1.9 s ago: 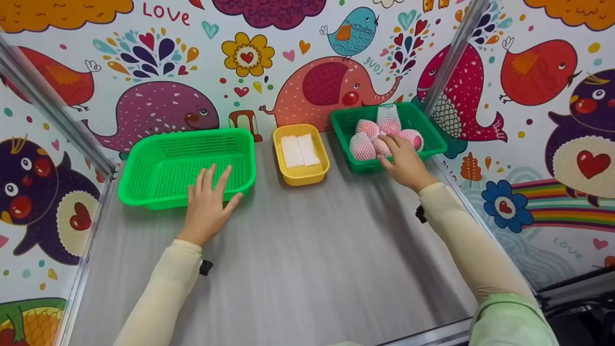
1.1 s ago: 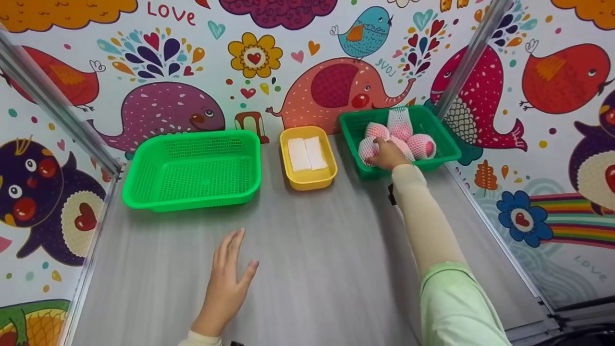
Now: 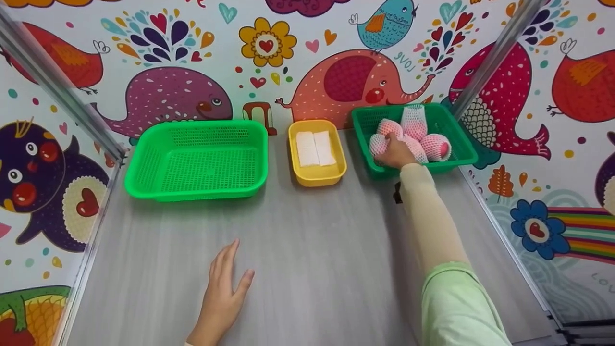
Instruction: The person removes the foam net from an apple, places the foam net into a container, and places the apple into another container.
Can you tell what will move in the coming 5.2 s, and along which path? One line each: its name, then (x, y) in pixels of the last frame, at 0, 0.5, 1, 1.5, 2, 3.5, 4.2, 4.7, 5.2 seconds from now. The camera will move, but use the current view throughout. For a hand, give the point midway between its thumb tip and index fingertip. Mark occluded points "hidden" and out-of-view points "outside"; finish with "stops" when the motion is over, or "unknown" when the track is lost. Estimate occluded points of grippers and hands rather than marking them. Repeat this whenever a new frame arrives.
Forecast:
pinkish red apple: (379, 146) (385, 141) (380, 153) (339, 177) (295, 215) (302, 235) (304, 241) (304, 241) (298, 242)
white foam net: (379, 145) (384, 139) (379, 152) (340, 177) (295, 214) (303, 234) (305, 241) stops
left hand: (245, 258) (246, 256) (255, 246) (266, 205) (290, 202) (295, 237) (283, 239) (291, 250) (293, 247)
right hand: (380, 152) (386, 145) (382, 161) (346, 186) (303, 229) (303, 237) (310, 240) stops

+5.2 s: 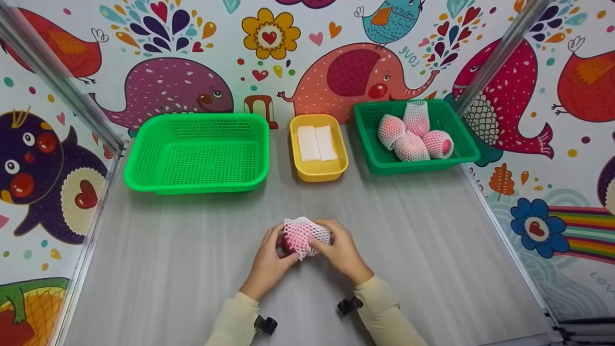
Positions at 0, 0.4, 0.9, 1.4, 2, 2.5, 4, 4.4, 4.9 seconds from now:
pinkish red apple: (299, 237) (292, 239) (287, 240) (293, 239) (293, 239) (293, 239) (242, 181) (186, 156) (168, 169)
white foam net: (307, 236) (307, 236) (317, 235) (323, 185) (326, 137) (314, 149) (309, 155) stops
left hand: (293, 242) (290, 241) (291, 242) (296, 241) (296, 241) (296, 242) (243, 183) (187, 157) (164, 174)
right hand: (309, 235) (312, 232) (333, 226) (337, 195) (321, 167) (308, 179) (304, 183) stops

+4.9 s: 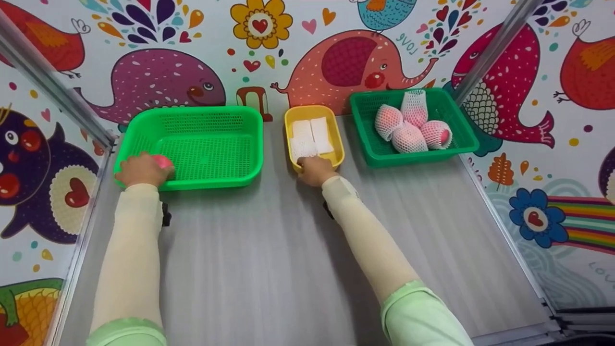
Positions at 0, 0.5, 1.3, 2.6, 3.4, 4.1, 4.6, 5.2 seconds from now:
red-yellow apple: (408, 138) (408, 138) (408, 138) (406, 136) (403, 136) (411, 130) (423, 121) (408, 129)
white foam net: (409, 139) (409, 139) (409, 139) (405, 137) (402, 137) (410, 131) (422, 122) (407, 131)
left hand: (156, 170) (154, 173) (184, 179) (234, 225) (241, 225) (238, 228) (239, 231) (238, 233)
right hand: (298, 177) (299, 177) (300, 175) (407, 135) (402, 143) (411, 130) (424, 122) (410, 125)

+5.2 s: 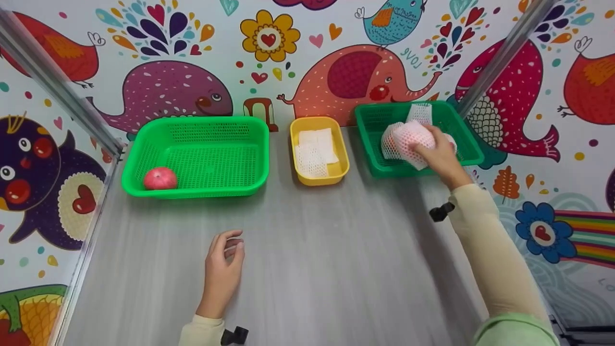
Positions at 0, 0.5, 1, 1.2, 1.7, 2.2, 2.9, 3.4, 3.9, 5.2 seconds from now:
red-yellow apple: (413, 141) (348, 192) (308, 232) (308, 237) (307, 238) (301, 239) (293, 236) (282, 232) (283, 240) (286, 240)
white foam net: (412, 143) (347, 192) (308, 233) (307, 237) (306, 239) (305, 239) (307, 233) (317, 223) (332, 161) (318, 157)
left hand: (242, 242) (261, 243) (286, 240) (286, 239) (288, 240) (294, 242) (288, 238) (278, 235) (279, 242) (286, 243)
right hand: (415, 137) (345, 193) (306, 235) (305, 239) (305, 237) (304, 238) (316, 226) (325, 214) (345, 167) (310, 180)

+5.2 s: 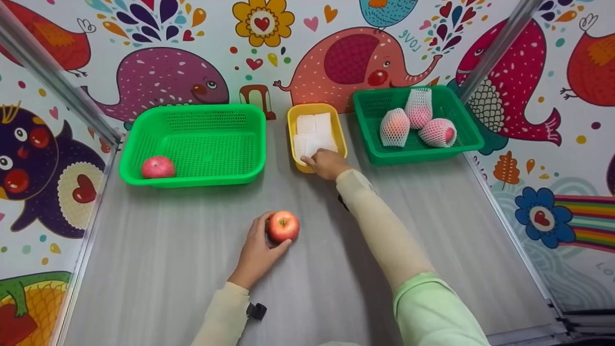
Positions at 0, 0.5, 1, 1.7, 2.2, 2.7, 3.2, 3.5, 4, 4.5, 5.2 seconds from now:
red-yellow apple: (283, 227) (269, 206) (198, 152) (190, 162) (190, 164) (192, 164) (187, 165) stops
left hand: (283, 230) (270, 211) (200, 155) (190, 166) (189, 169) (196, 156) (248, 175) (285, 199) (282, 232) (255, 244) (247, 239)
right hand: (307, 167) (306, 165) (305, 164) (304, 163) (304, 161) (304, 163) (323, 164) (356, 151) (424, 127) (441, 132) (434, 128)

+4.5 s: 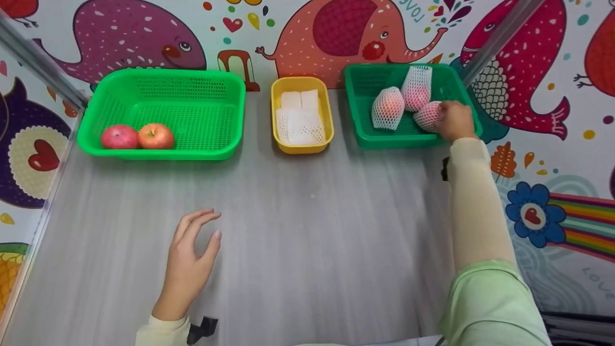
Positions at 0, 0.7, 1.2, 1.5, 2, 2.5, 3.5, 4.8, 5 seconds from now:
red apple: (431, 116) (431, 116) (431, 114) (442, 102) (408, 136) (305, 206) (285, 213) (280, 218) (279, 220)
white foam net: (430, 116) (428, 116) (429, 114) (438, 103) (404, 137) (301, 208) (297, 211) (305, 96) (299, 113)
left hand: (220, 228) (212, 222) (211, 222) (217, 226) (233, 235) (276, 223) (283, 218) (283, 223) (283, 224)
right hand: (437, 117) (430, 112) (431, 110) (442, 98) (405, 131) (301, 206) (299, 211) (303, 114) (289, 133)

